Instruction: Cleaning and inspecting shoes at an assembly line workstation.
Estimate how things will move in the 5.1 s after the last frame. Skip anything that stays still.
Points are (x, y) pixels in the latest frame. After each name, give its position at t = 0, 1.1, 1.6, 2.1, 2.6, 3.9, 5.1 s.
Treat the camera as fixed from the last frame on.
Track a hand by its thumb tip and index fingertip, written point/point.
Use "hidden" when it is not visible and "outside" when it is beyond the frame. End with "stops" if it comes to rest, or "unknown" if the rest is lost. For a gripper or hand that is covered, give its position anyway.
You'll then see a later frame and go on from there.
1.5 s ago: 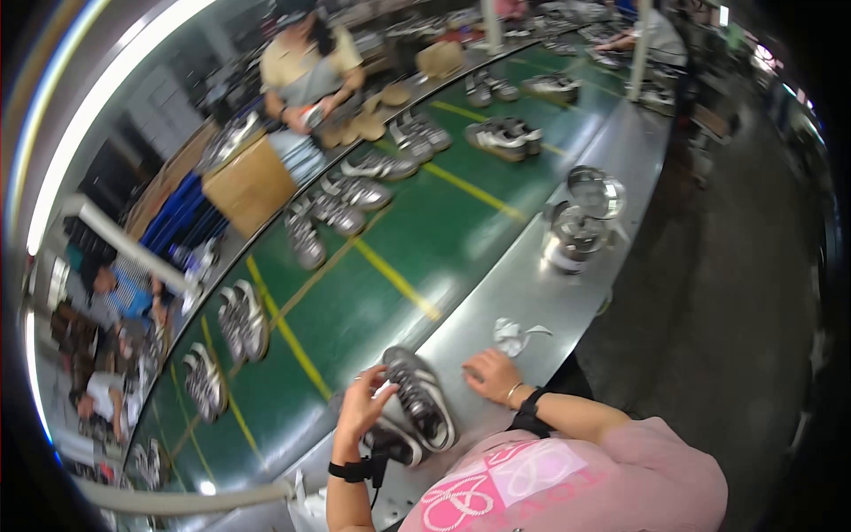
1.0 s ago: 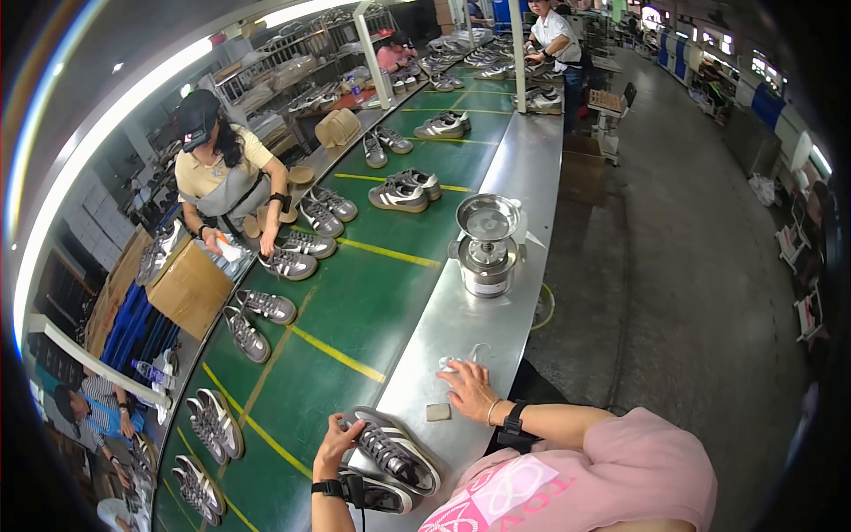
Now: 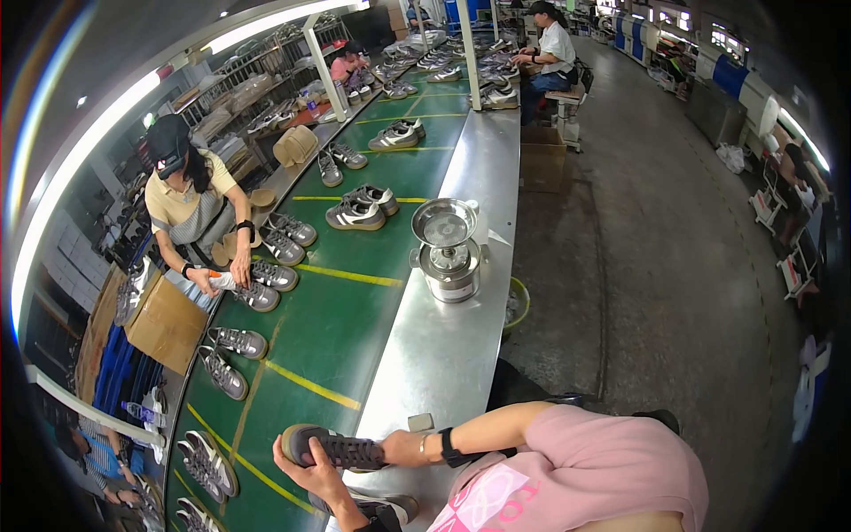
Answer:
gray sneaker with white stripes: (335, 450) (341, 415) (342, 443) (385, 427) stops
gray sneaker with white stripes: (376, 509) (376, 509) (376, 509) (373, 489) (372, 482) (298, 409) (301, 402)
small white cleaning cloth: hidden hidden (419, 326) (454, 200) (456, 202) hidden hidden
left hand: (309, 441)/(280, 436) (320, 424)/(289, 419) (289, 443)/(281, 436) (330, 472)/(318, 470) (316, 465)/(307, 466) (275, 382)/(243, 390) (281, 373)/(248, 381)
right hand: (384, 459)/(379, 458) (400, 448)/(391, 449) (433, 322)/(416, 314) (459, 196)/(453, 190) (462, 203)/(456, 201) (383, 414)/(376, 412) (397, 415)/(386, 417)

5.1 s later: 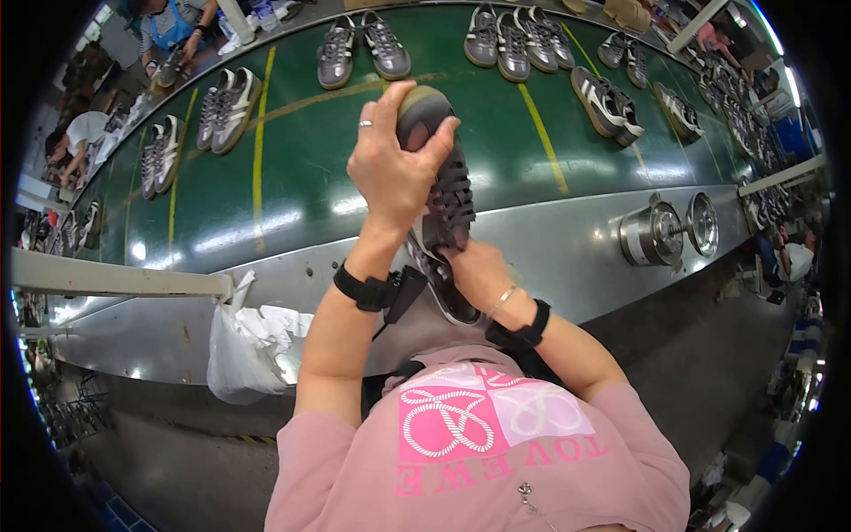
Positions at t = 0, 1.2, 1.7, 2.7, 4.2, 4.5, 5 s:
gray sneaker with white stripes: (445, 286) (445, 286) (459, 250) (281, 78) (288, 84) stops
gray sneaker with white stripes: (439, 170) (391, 243) (392, 248) (247, 73) (276, 178) stops
gray sneaker with white stripes: (237, 110) (237, 110) (237, 110) (237, 110) (204, 115) (280, 85) (463, 255)
gray sneaker with white stripes: (214, 109) (214, 109) (214, 109) (214, 109) (171, 93) (243, 44) (414, 292)
small white cleaning cloth: hidden (541, 240) (533, 242) (557, 249) (574, 245) (571, 240) (571, 237)
left hand: (454, 124)/(413, 88) (441, 288)/(412, 241) (449, 297)/(409, 259) (235, 87)/(228, 78) (178, 112)/(176, 94) (232, 87)/(248, 58) (447, 286)/(468, 274)
right hand: (454, 263)/(444, 251) (554, 240)/(553, 230) (544, 244)/(543, 233) (568, 254)/(570, 247) (585, 250)/(586, 244) (581, 243)/(581, 236) (583, 235)/(584, 228)

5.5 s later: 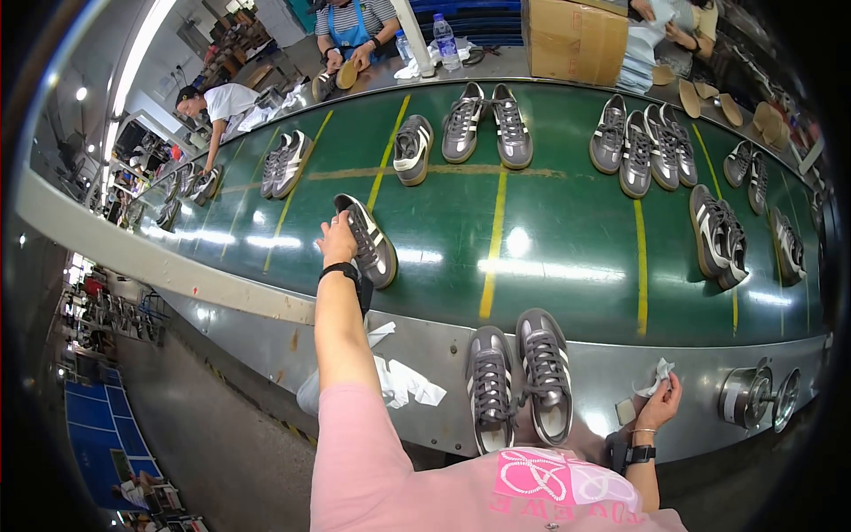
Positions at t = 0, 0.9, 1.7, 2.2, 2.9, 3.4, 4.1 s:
gray sneaker with white stripes: (367, 241) (352, 159) (364, 179) stops
gray sneaker with white stripes: (545, 376) (545, 376) (558, 378) (609, 364) (619, 372) (624, 382) (610, 398)
small white cleaning cloth: (657, 378) (664, 381) (667, 378) (669, 373) (581, 393) (587, 398) (594, 403)
left hand: (346, 237)/(345, 212) (320, 152)/(318, 160) (554, 328)/(540, 319) (613, 330)/(590, 291) (607, 313)/(579, 284) (640, 344)/(625, 316) (634, 336)/(611, 306)
right hand: (666, 381)/(670, 374) (671, 386)/(674, 379) (676, 382)/(680, 375) (678, 376)/(684, 369) (593, 392)/(592, 385) (584, 391)/(586, 384) (602, 398)/(598, 392)

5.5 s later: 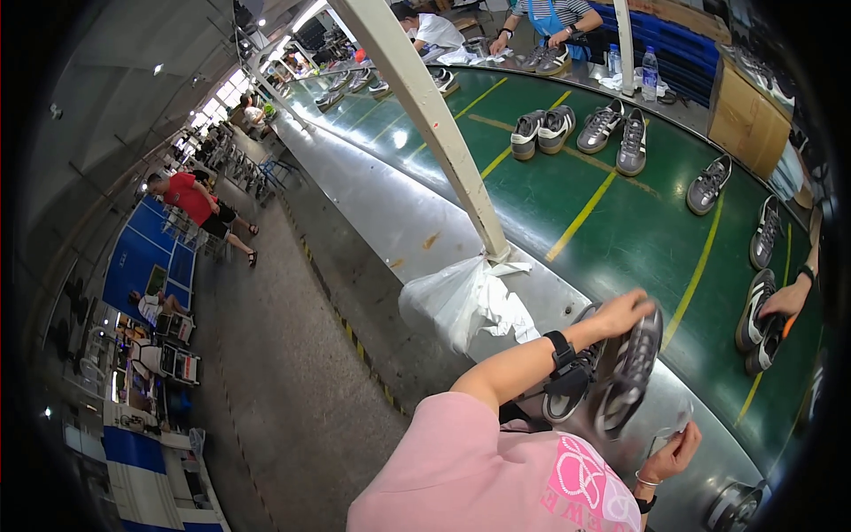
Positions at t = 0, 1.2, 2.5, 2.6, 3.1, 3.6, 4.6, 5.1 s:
gray sneaker with white stripes: (630, 370) (647, 395) stops
gray sneaker with white stripes: (574, 366) (628, 315) (707, 336) (707, 334) (708, 332) (710, 326) (707, 319) (704, 318)
small white cleaning cloth: (672, 428) (655, 420) (637, 399) hidden hidden hidden hidden (648, 394)
left hand: (650, 304)/(645, 290) (650, 246)/(635, 232) (730, 303)/(714, 263) (731, 304)/(716, 265) (730, 304)/(715, 264) (736, 304)/(718, 264) (733, 299)/(717, 259) (728, 292)/(710, 254)
right hand: (682, 433)/(688, 421) (666, 429)/(669, 419) (642, 392)/(643, 383) (642, 395)/(642, 386) (638, 408)/(636, 392) (641, 411)/(636, 393) (642, 413)/(641, 391) (643, 420)/(641, 397)

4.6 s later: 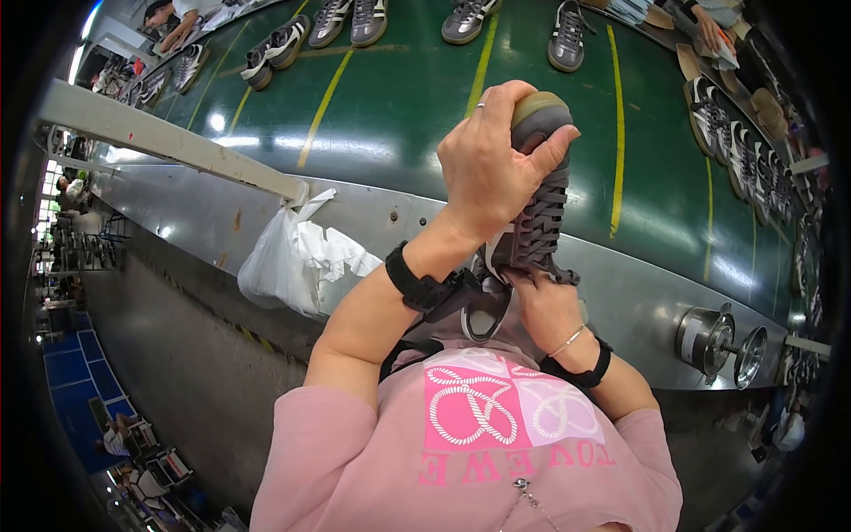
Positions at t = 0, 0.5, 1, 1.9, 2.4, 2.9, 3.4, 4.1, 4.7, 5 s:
gray sneaker with white stripes: (484, 306) (484, 306) (484, 306) (492, 263) stops
gray sneaker with white stripes: (535, 186) (525, 186) (455, 183) (441, 242) stops
small white cleaning cloth: hidden (518, 272) (593, 291) stops
left hand: (578, 137)/(529, 93) (565, 130)/(516, 90) (437, 82)/(424, 84) (447, 294)/(461, 247) (439, 281)/(439, 262) (437, 323)/(433, 289) (441, 312)/(438, 279) (439, 311)/(434, 281) (446, 305)/(436, 279) (421, 273)/(407, 250)
right hand: (523, 293)/(510, 270) (529, 300)/(512, 279) (606, 300)/(609, 284) (509, 281)/(515, 251) (498, 281)/(497, 266) (512, 315)/(503, 300) (502, 333)/(489, 312) (499, 314)/(500, 304) (489, 318)/(494, 316) (523, 301)/(517, 288)

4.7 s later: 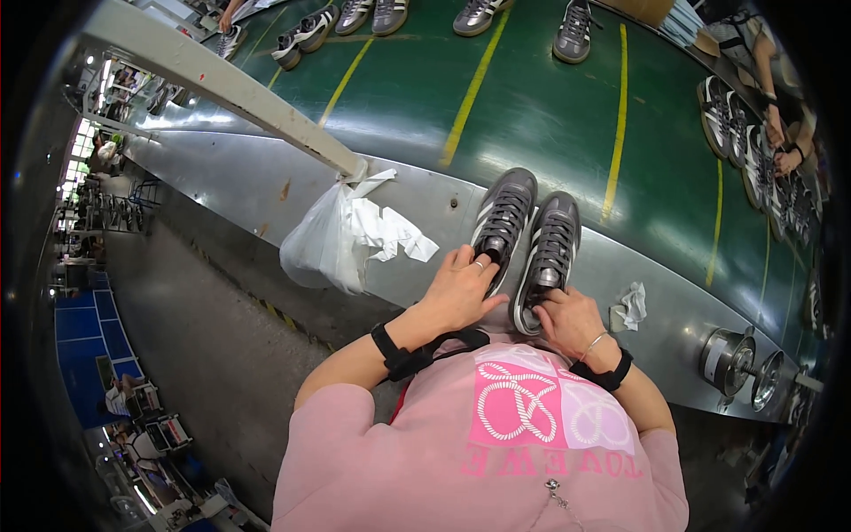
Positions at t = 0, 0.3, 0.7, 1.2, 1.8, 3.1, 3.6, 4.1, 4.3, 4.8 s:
gray sneaker with white stripes: (548, 259) (546, 259) (546, 258) (578, 217) (575, 214) (577, 241) (576, 240) (539, 248) (544, 248) (547, 245)
gray sneaker with white stripes: (500, 231) (498, 233) (502, 238) (524, 192) (521, 189) (516, 208) (518, 209) (493, 220) stops
left hand: (500, 294)/(493, 268) (478, 260)/(466, 236) (493, 261)/(480, 234) (489, 207)/(494, 188) (484, 203)/(489, 184) (492, 251)/(497, 215) (492, 258)/(495, 220) (466, 255)/(467, 219) (476, 244)/(477, 221) (517, 279)/(521, 225)
right hand: (539, 311)/(542, 310) (573, 298)/(569, 284) (562, 303)/(570, 259) (602, 262)/(597, 225) (600, 258)/(594, 220) (576, 281)/(561, 253) (573, 286)/(565, 254) (564, 294)/(559, 280) (564, 276)/(559, 271) (570, 267)/(565, 263)

